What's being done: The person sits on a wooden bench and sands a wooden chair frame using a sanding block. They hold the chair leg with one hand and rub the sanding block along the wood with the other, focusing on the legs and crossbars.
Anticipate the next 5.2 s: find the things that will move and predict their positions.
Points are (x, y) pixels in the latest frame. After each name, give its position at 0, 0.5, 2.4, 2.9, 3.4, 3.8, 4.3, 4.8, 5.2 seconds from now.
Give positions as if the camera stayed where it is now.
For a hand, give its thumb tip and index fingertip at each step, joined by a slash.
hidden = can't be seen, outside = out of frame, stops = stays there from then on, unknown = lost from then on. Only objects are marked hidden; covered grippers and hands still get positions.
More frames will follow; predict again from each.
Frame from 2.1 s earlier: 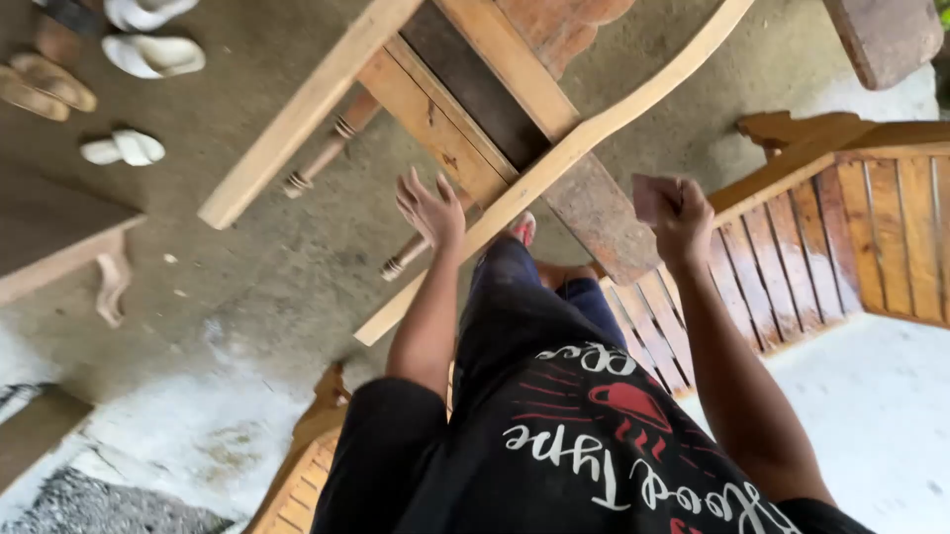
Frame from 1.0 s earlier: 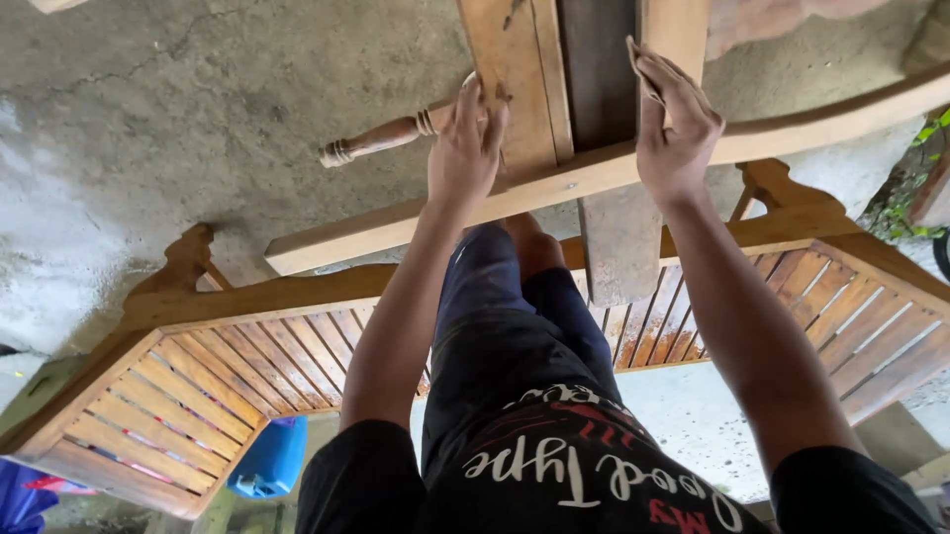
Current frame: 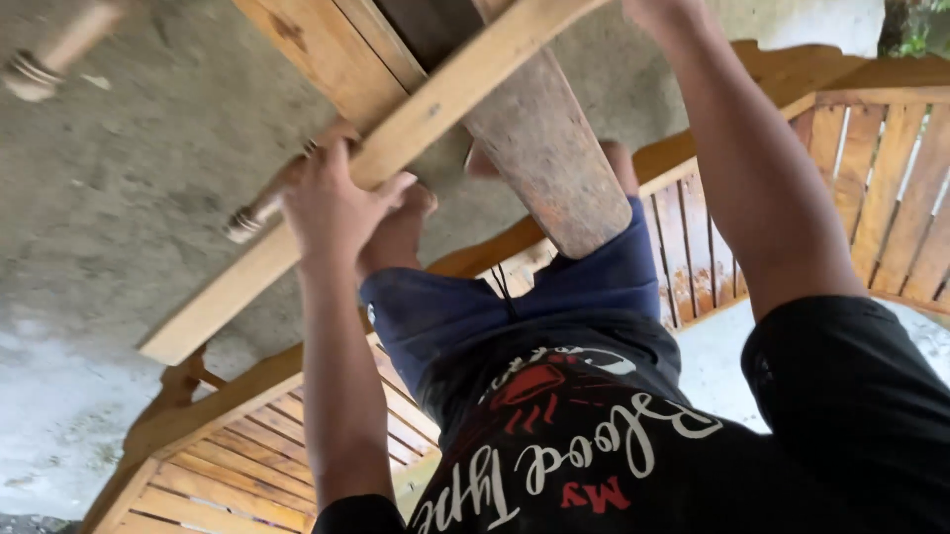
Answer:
reddish-brown sanding block: outside outside hidden hidden outside (521, 66) outside (513, 42) outside
left hand: (413, 183)/(354, 154) (414, 183)/(359, 166) (540, 117)/(530, 93) (554, 123)/(540, 104) (552, 149)/(552, 149) (557, 144)/(541, 140) (560, 151)/(551, 161) (549, 179)/(538, 185) (548, 182)/(539, 187)

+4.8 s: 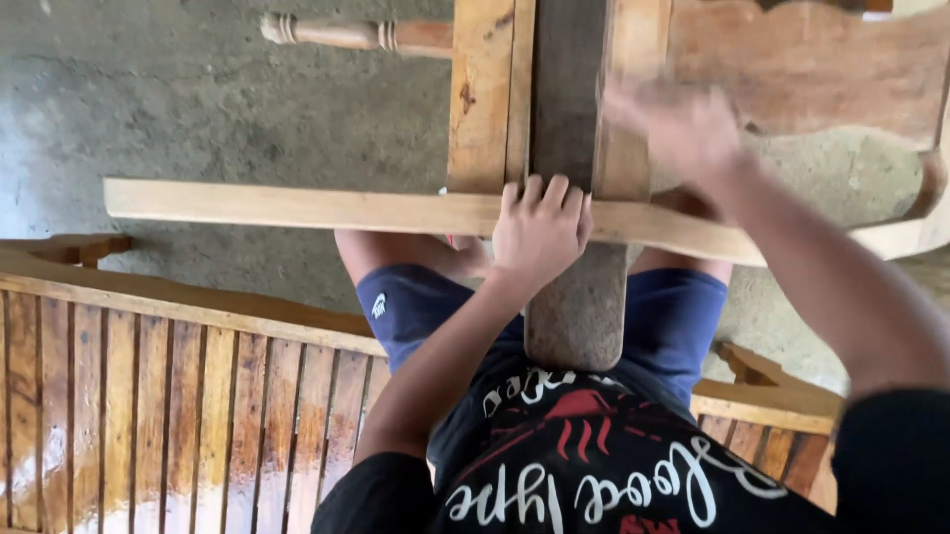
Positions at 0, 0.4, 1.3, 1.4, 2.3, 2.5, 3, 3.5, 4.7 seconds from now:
reddish-brown sanding block: (617, 101) (631, 38) (649, 51) (641, 56) (623, 120) (620, 130) (617, 134) (615, 130) (648, 134)
left hand: (585, 198)/(568, 206) (582, 200)/(567, 209) (580, 200)/(566, 211) (580, 199)/(566, 210) (582, 195)/(569, 211) (581, 194)/(570, 210) (579, 196)/(568, 213) (582, 193)/(570, 211) (619, 169)/(606, 170)
right hand: (657, 115)/(603, 91) (664, 63)/(623, 47) (617, 70)/(628, 65) (613, 77)/(622, 68) (599, 136)/(654, 123) (591, 149)/(654, 138) (594, 156)/(652, 138) (587, 151)/(641, 136) (630, 142)/(624, 159)

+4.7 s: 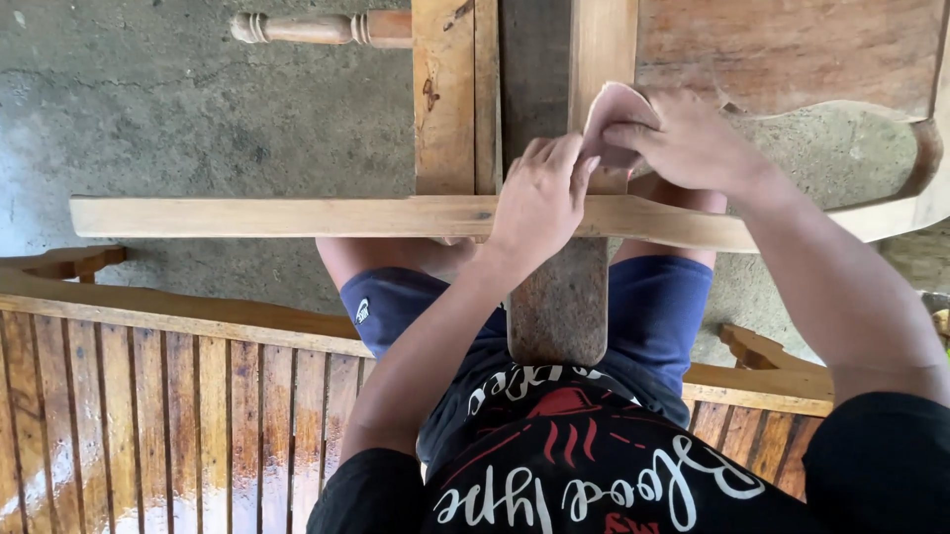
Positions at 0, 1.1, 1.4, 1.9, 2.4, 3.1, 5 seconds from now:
reddish-brown sanding block: (619, 123) (638, 130) (649, 110) (653, 107) (631, 124) (608, 132) hidden
left hand: (592, 162)/(578, 163) (549, 159)/(535, 168) (547, 158)/(536, 167) (551, 160)/(536, 173) (550, 159)/(535, 178) (587, 211)/(561, 214) (584, 208)/(570, 207)
right hand: (601, 133)/(596, 150) (614, 140)/(616, 136) (621, 132)/(667, 131) (623, 132)/(659, 107) (608, 144)/(625, 139) (588, 145)/(655, 140) unknown

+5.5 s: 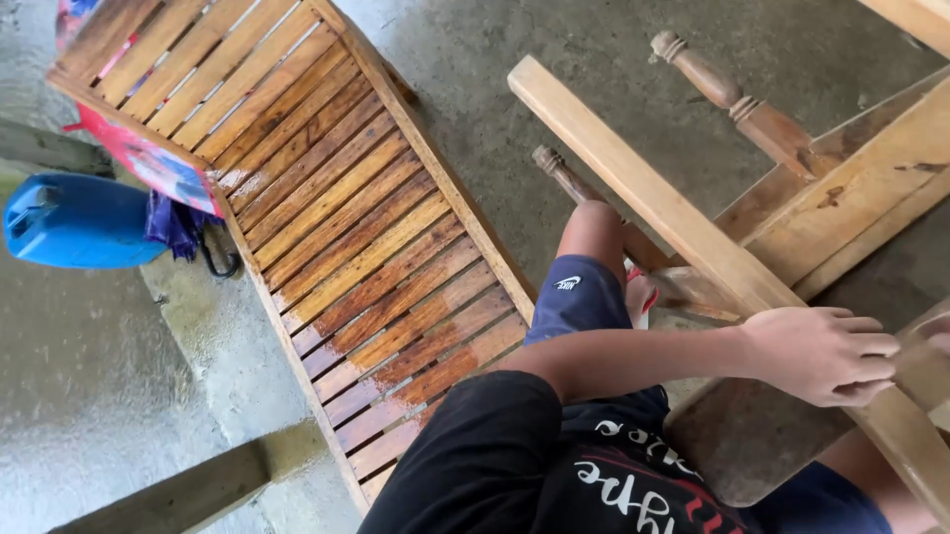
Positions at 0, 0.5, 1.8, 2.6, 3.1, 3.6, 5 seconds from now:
left hand: (886, 388)/(864, 376) (880, 385)/(884, 375) (920, 365)/(878, 353) (892, 382)/(893, 366) (947, 380)/outside outside outside

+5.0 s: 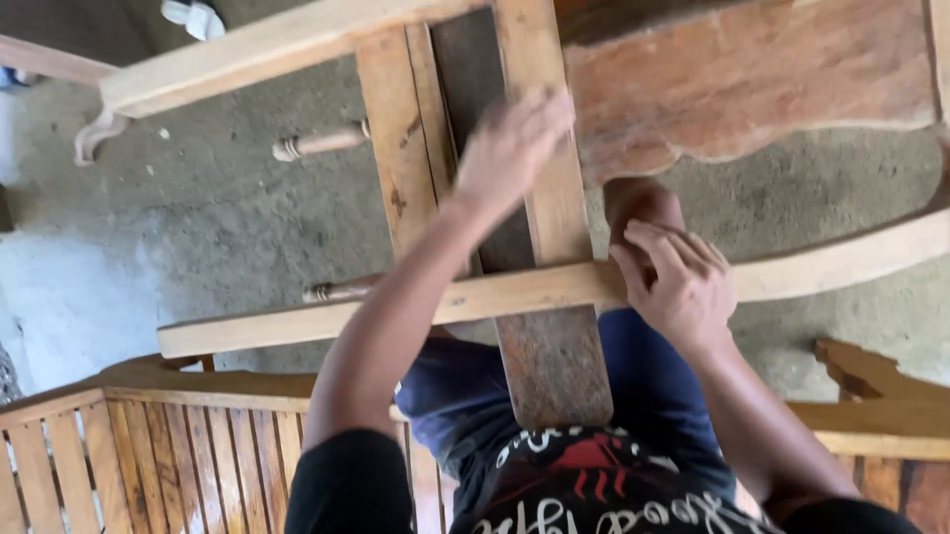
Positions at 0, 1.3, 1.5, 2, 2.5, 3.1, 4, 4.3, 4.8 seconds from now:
reddish-brown sanding block: (546, 116) (537, 106) (547, 127) (533, 38) (544, 97) (532, 35) (543, 20) (551, 43) (539, 5)
left hand: (543, 114)/(556, 71) (520, 119)/(552, 71) (540, 136)/(560, 102) (538, 60)/(538, 31) (550, 95)/(558, 75) (533, 70)/(547, 23) (536, 36)/(553, 13) (535, 50)/(556, 10) (537, 23)/outside

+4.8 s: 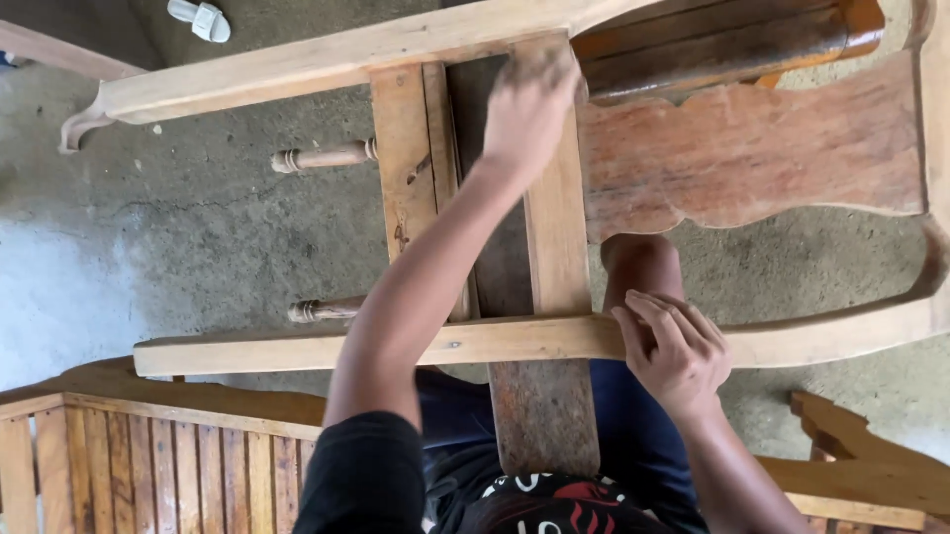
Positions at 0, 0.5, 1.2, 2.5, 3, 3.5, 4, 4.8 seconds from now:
reddish-brown sanding block: (558, 77) (559, 66) (522, 82) (517, 134) (516, 115) (513, 97) (557, 140) (567, 149)
left hand: (555, 93)/(568, 69) (546, 88)/(565, 59) (526, 102)/(535, 80) (496, 146)/(530, 100) (522, 144)/(531, 100) (502, 110)/(522, 89) (548, 136)/(562, 103) (549, 133)/(570, 113)

